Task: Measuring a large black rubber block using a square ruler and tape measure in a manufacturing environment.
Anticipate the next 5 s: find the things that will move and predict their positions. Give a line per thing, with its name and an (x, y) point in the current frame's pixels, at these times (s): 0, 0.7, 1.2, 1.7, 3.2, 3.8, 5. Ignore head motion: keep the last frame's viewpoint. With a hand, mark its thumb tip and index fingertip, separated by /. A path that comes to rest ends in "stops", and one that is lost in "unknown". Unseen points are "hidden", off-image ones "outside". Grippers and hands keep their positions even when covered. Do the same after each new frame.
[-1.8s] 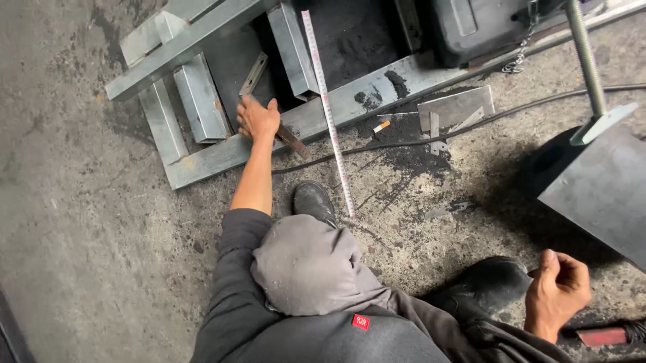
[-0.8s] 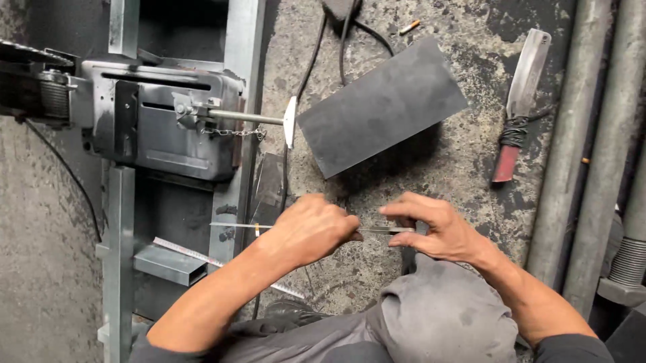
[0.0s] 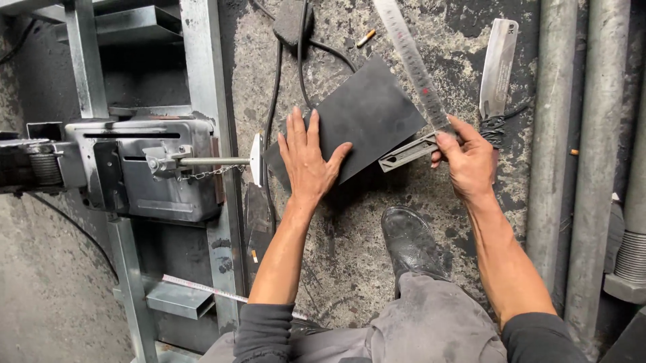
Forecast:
steel square ruler: (426, 96) (403, 85) (404, 85) (405, 87) (406, 84) (404, 80) (399, 84)
large black rubber block: (348, 126) (342, 138) (337, 141) (336, 150) (335, 151) (327, 153) (323, 154)
left hand: (349, 146)/(313, 112) (358, 142)/(316, 106) (359, 142)/(318, 106) (361, 145)/(319, 107) (361, 150)/(316, 109) (360, 143)/(315, 100) (360, 144)/(317, 103)
right hand: (440, 135)/(442, 116) (431, 127)/(433, 114) (432, 131)/(433, 117) (433, 127)/(435, 115) (437, 126)/(436, 117) (433, 118)/(434, 112) (420, 138)/(434, 124)

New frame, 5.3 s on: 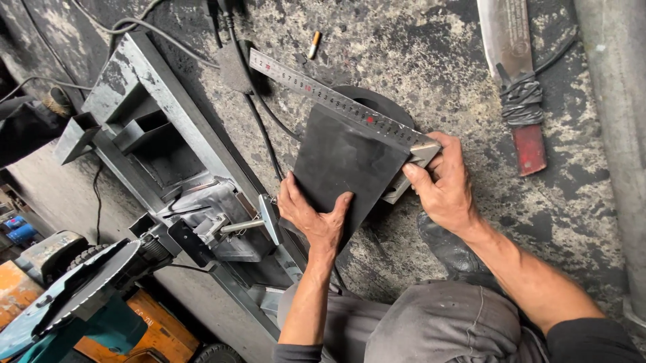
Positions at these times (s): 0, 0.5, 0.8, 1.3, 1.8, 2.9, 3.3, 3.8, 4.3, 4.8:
steel square ruler: (358, 114) (357, 114) (362, 115) (390, 103) (454, 207) (306, 214) (302, 216) (298, 218) (300, 219) (298, 224)
large black rubber block: (345, 169) (345, 170) (346, 173) (346, 185) (366, 210) (351, 209) stops
left hand: (352, 193)/(289, 174) (351, 194)/(289, 175) (354, 195)/(288, 179) (328, 238)/(319, 228) (300, 221)/(305, 204) (328, 250)/(338, 237) (325, 251)/(336, 238) (322, 253)/(332, 241) (324, 252)/(334, 243) (321, 256)/(329, 246)
right hand: (410, 168)/(425, 140) (407, 170)/(422, 143) (412, 169)/(427, 141) (397, 119)/(393, 97) (465, 238)/(474, 212) (357, 209)/(340, 196) (356, 206)/(338, 191) (354, 209)/(336, 192) (353, 207)/(339, 188) (353, 209)/(335, 193)

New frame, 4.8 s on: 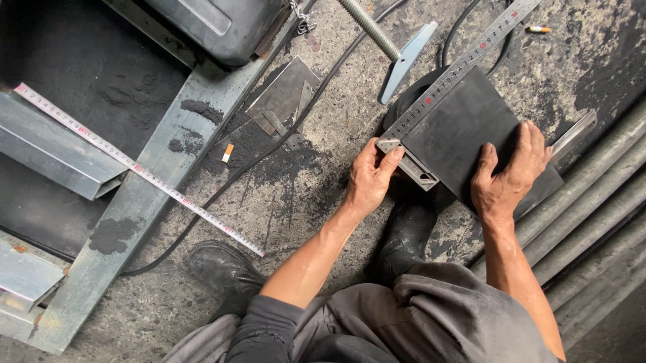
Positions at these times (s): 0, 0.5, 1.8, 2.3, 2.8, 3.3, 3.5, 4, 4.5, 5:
steel square ruler: (432, 97) (434, 94) (425, 110) (437, 113) (435, 107) (436, 108) (435, 106) (434, 106) (429, 110) (434, 107)
large black rubber block: (476, 143) (477, 145) (479, 153) (488, 156) (491, 157) (493, 156) (490, 151) (490, 150) (488, 151) (492, 155)
right hand: (488, 147)/(525, 124) (487, 147)/(524, 124) (484, 155)/(518, 136) (483, 153)/(522, 135) (486, 154)/(524, 135) (487, 156)/(526, 136) stops

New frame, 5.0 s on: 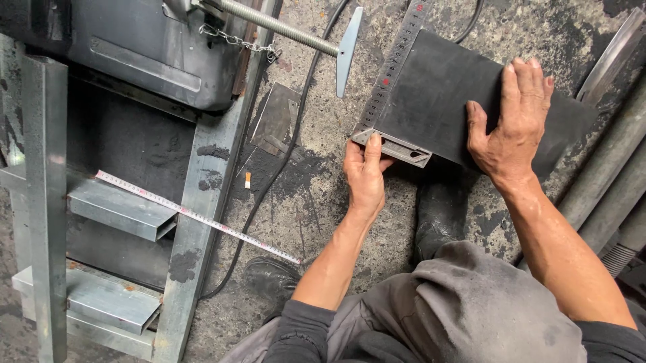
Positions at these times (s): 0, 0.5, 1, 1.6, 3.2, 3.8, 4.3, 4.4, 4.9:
steel square ruler: (386, 83) (385, 82) (130, 199) (171, 273) stops
large black rubber block: (480, 107) (478, 105) (469, 106) (469, 112) (289, 75) (66, 69) (87, 20) (107, 26) (94, 15)
left hand: (373, 138)/(377, 132) (374, 138)/(379, 135) (205, 236)/(208, 221) (336, 182)/(353, 182) (90, 239)/(144, 192) outside (12, 109)/(43, 103) (34, 107)/(64, 107) (0, 101)/(36, 88)
right hand: (475, 107)/(509, 69) (473, 105)/(508, 71) (444, 114)/(481, 66) (378, 139)/(378, 102) (55, 136)/(42, 2) outside outside outside outside

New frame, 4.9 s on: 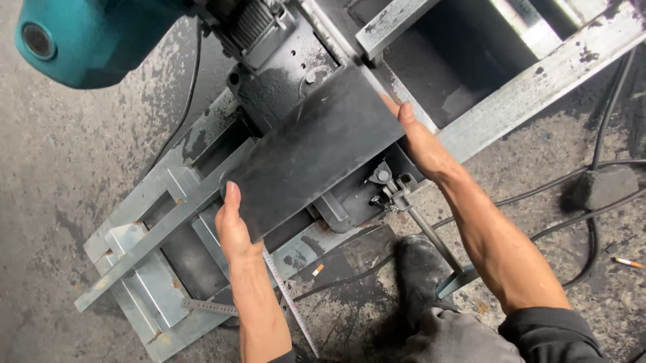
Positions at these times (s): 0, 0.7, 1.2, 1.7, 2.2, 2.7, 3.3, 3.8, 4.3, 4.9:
vise screw with T-handle: (459, 279) (459, 279) (459, 283) (460, 280) (468, 280) (479, 278) (465, 290) (462, 297) (437, 284) (437, 284)
left hand: (230, 183)/(247, 172) (228, 183)/(245, 172) (231, 183)/(248, 174) (228, 185)/(241, 174) (225, 184)/(242, 171) (249, 188)/(199, 186) (369, 161)/(377, 138) (366, 169)/(338, 113) (314, 179)/(268, 128) (232, 181)/(244, 173)
right hand: (405, 107)/(377, 96) (481, 195)/(489, 169) (445, 277)/(455, 240) (441, 297)/(444, 234) (449, 262)/(438, 246) (480, 277)/(497, 244) (470, 267)/(435, 270) (459, 284)/(467, 259) (537, 204)/(543, 189) (408, 66)/(369, 71)

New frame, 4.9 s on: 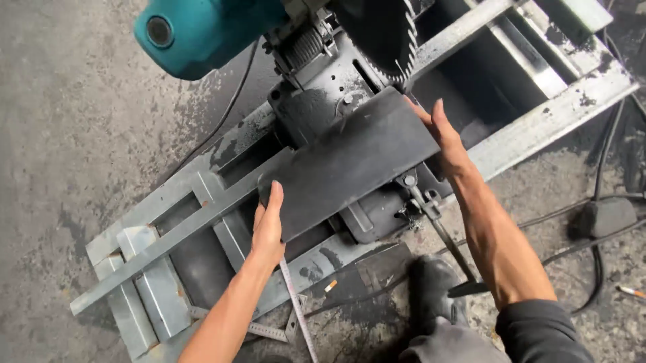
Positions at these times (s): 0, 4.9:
large black rubber block: (348, 163) (328, 135)
left hand: (274, 185)/(278, 182) (317, 147)/(262, 146)

